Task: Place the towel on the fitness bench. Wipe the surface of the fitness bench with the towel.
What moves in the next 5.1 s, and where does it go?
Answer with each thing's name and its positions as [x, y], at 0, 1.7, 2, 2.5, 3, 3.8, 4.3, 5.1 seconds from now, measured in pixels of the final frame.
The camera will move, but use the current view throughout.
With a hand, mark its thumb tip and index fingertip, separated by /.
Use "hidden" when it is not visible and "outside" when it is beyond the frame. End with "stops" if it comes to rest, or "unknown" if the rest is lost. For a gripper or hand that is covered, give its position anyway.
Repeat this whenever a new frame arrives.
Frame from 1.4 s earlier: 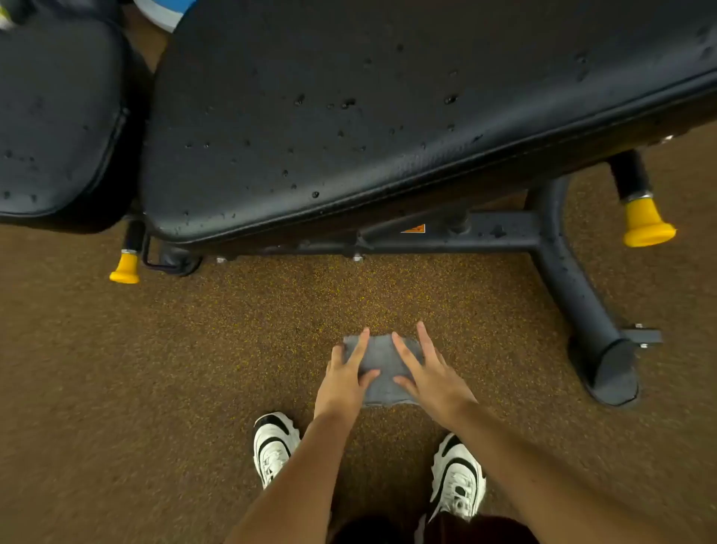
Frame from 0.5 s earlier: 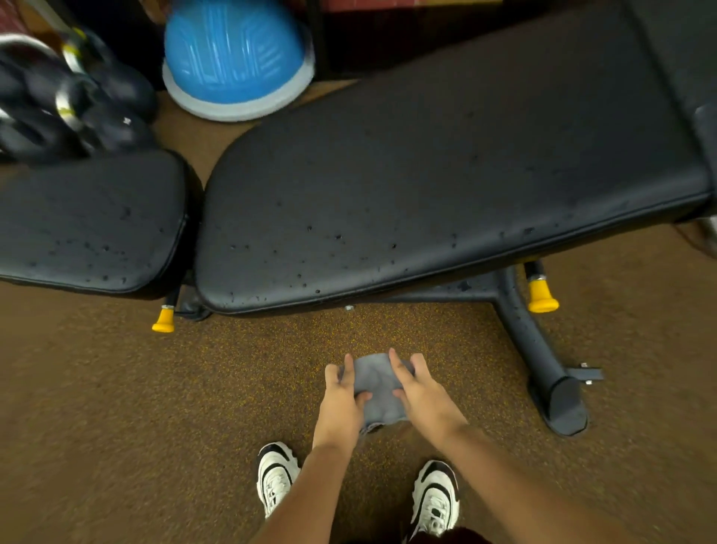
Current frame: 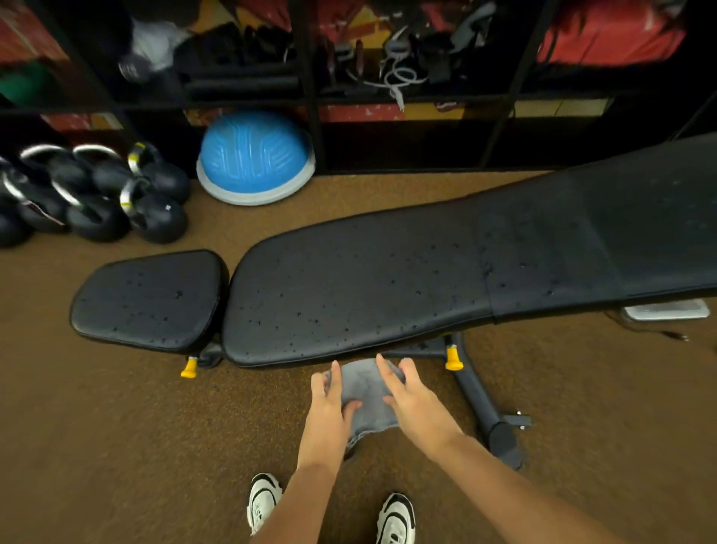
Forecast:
gray towel: [365, 397] outside outside outside outside outside outside [683, 163]
left hand: [356, 395]/[330, 354] outside outside [699, 193]/[647, 181] [664, 205]/[626, 188] [643, 210]/[620, 188] [646, 209]/[618, 190] [652, 199]/[594, 189]
right hand: [383, 394]/[382, 350] outside outside outside outside outside outside/[711, 129] [655, 163]/[664, 132]

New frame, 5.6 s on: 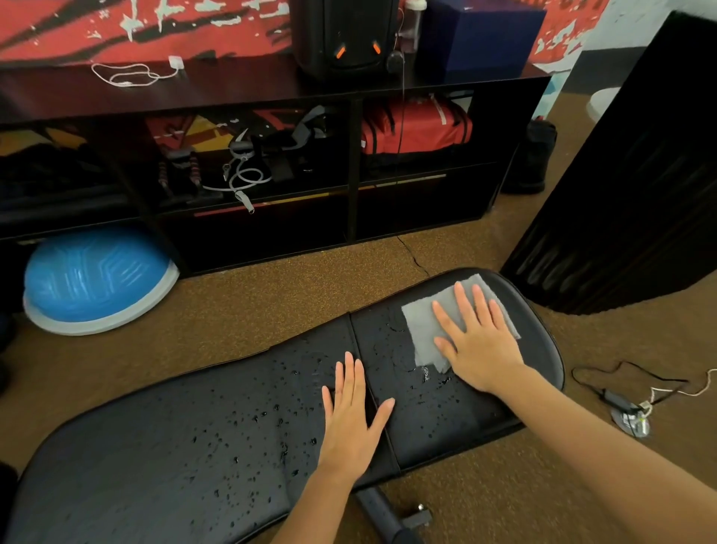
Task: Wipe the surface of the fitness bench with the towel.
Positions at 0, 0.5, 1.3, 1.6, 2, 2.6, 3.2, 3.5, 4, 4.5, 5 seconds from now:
gray towel: [457, 323] [429, 346] [432, 388] [454, 402] [459, 388] [441, 378] [431, 368] [389, 334] [399, 346] [376, 364] [433, 416]
left hand: [392, 401]/[356, 356] [386, 409]/[353, 362] [373, 398]/[354, 363] [410, 393]/[393, 351] [491, 395]/[484, 362] [467, 368]/[450, 345] [454, 355]/[434, 321] [413, 319]/[390, 293] [424, 327]/[401, 308] [401, 356]/[379, 349] [456, 400]/[425, 374]
right hand: [433, 331]/[434, 297] [409, 353]/[413, 331] [417, 404]/[417, 376] [466, 371]/[455, 327] [506, 333]/[499, 294] [502, 335]/[498, 298] [491, 340]/[497, 301] stops

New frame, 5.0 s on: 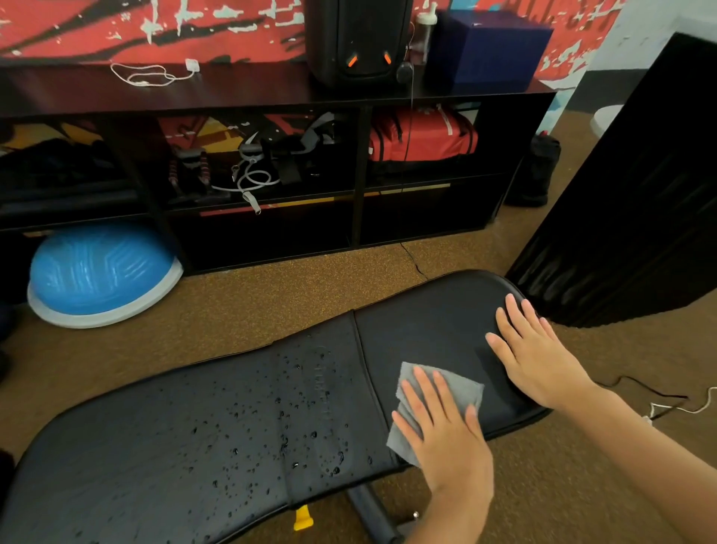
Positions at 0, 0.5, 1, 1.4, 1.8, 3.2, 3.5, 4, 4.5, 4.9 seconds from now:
gray towel: [434, 413] [436, 412] [518, 393] [526, 336] [506, 314] [534, 379] [523, 404] [527, 409] [448, 437] [465, 428]
left hand: [457, 397]/[427, 372] [371, 351]/[357, 331] [388, 353]/[375, 324] [389, 354]/[375, 324] [390, 353]/[376, 324] [419, 349]/[408, 319] [419, 351]/[410, 319] [416, 355]/[407, 328] [410, 376]/[405, 347] [406, 384]/[406, 358]
right hand: [492, 336]/[500, 303] [394, 442]/[403, 407] [474, 424]/[471, 378] [498, 339]/[512, 319] [485, 295]/[503, 270] [523, 357]/[567, 342] [519, 380]/[578, 381] [536, 376]/[565, 379] [463, 414]/[497, 435] [486, 407]/[509, 423]

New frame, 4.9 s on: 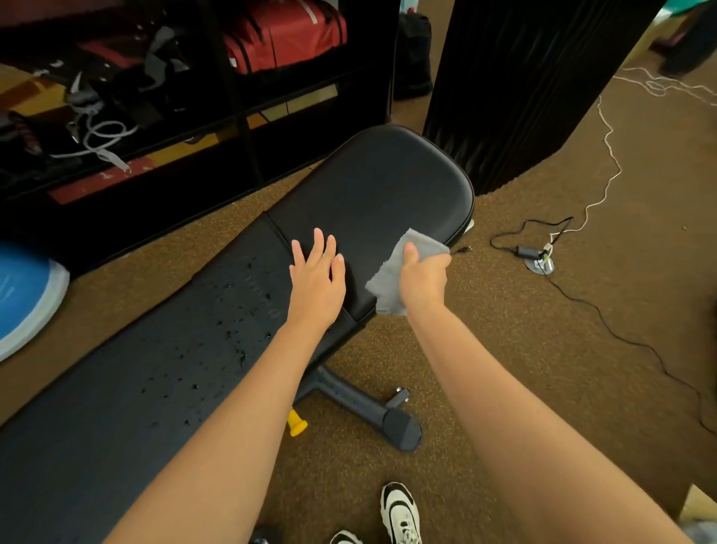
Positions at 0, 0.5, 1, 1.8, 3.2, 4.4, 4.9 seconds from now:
gray towel: [403, 273] [357, 319] [344, 320] [309, 320] [280, 240] [234, 273] [248, 274]
left hand: [337, 253]/[330, 233] [305, 272]/[299, 248] [264, 325]/[260, 296] [328, 324]/[317, 287] [293, 229]/[278, 204] [245, 260]/[215, 250] [258, 259]/[232, 242]
right hand: [413, 243]/[438, 254] [364, 293]/[386, 298] [303, 340]/[342, 309] [347, 259]/[335, 220] [337, 256]/[354, 242] [329, 265]/[330, 259] [326, 264]/[332, 262]

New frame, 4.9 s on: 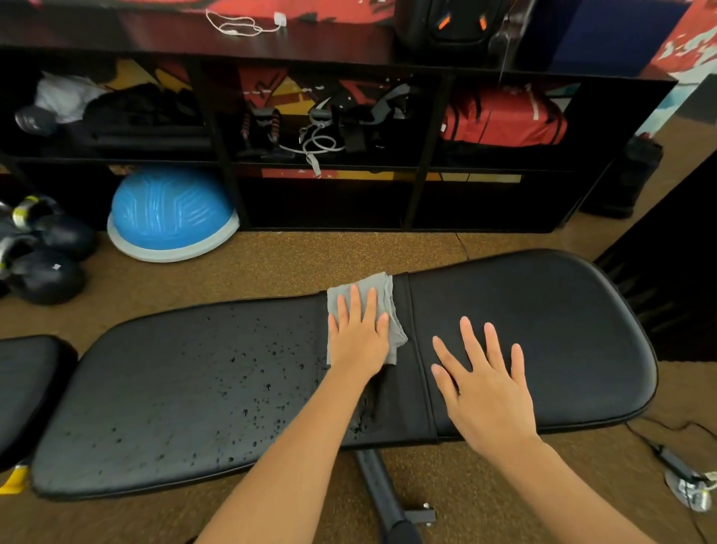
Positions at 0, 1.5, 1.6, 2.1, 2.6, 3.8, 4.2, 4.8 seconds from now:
gray towel: [364, 319] [342, 384] [348, 379] [342, 400] [369, 395] [344, 417] [370, 422] [391, 417]
left hand: [380, 312]/[368, 284] [266, 383]/[255, 361] [255, 400]/[248, 375] [258, 412]/[246, 380] [259, 409]/[249, 378] [266, 402]/[254, 372] stops
right hand: [441, 360]/[445, 355] [356, 398]/[339, 363] [331, 413]/[320, 377] [313, 427]/[317, 402] [339, 409]/[346, 373] [314, 439]/[328, 405] [380, 462]/[345, 408] [415, 446]/[366, 402]

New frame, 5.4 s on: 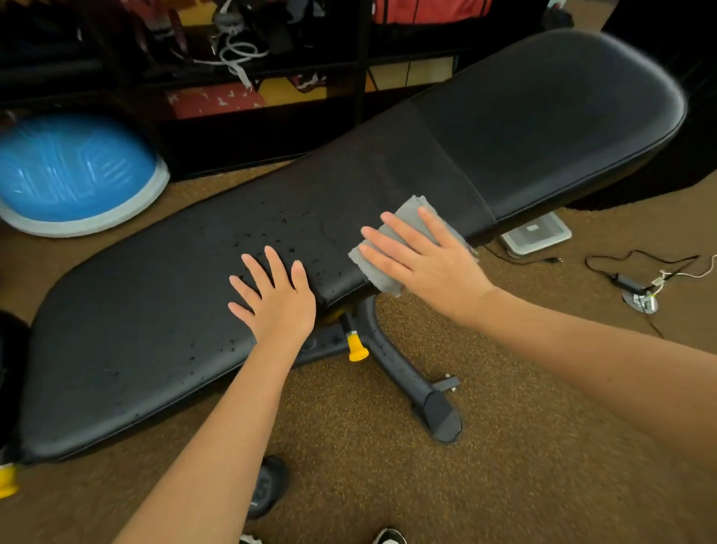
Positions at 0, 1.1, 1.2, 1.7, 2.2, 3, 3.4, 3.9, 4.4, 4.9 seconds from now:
gray towel: [406, 246] [355, 249] [355, 251] [329, 244] [334, 244] [283, 239] [306, 206] [266, 213] [290, 194] [264, 223]
left hand: [293, 264]/[263, 246] [277, 278]/[265, 249] [279, 283]/[265, 251] [271, 278]/[256, 251] [345, 228]/[335, 199] [289, 225]/[270, 203] [317, 189]/[303, 167] [271, 202]/[255, 180] [297, 180]/[286, 156] [273, 211]/[253, 190]
right hand: [417, 265]/[368, 235] [309, 270]/[319, 201] [324, 272]/[329, 216] [305, 263]/[299, 221] [371, 199]/[371, 161] [378, 193]/[393, 198] [377, 205]/[388, 207] [376, 197]/[387, 209] [378, 212]/[385, 207] [373, 195]/[385, 209]

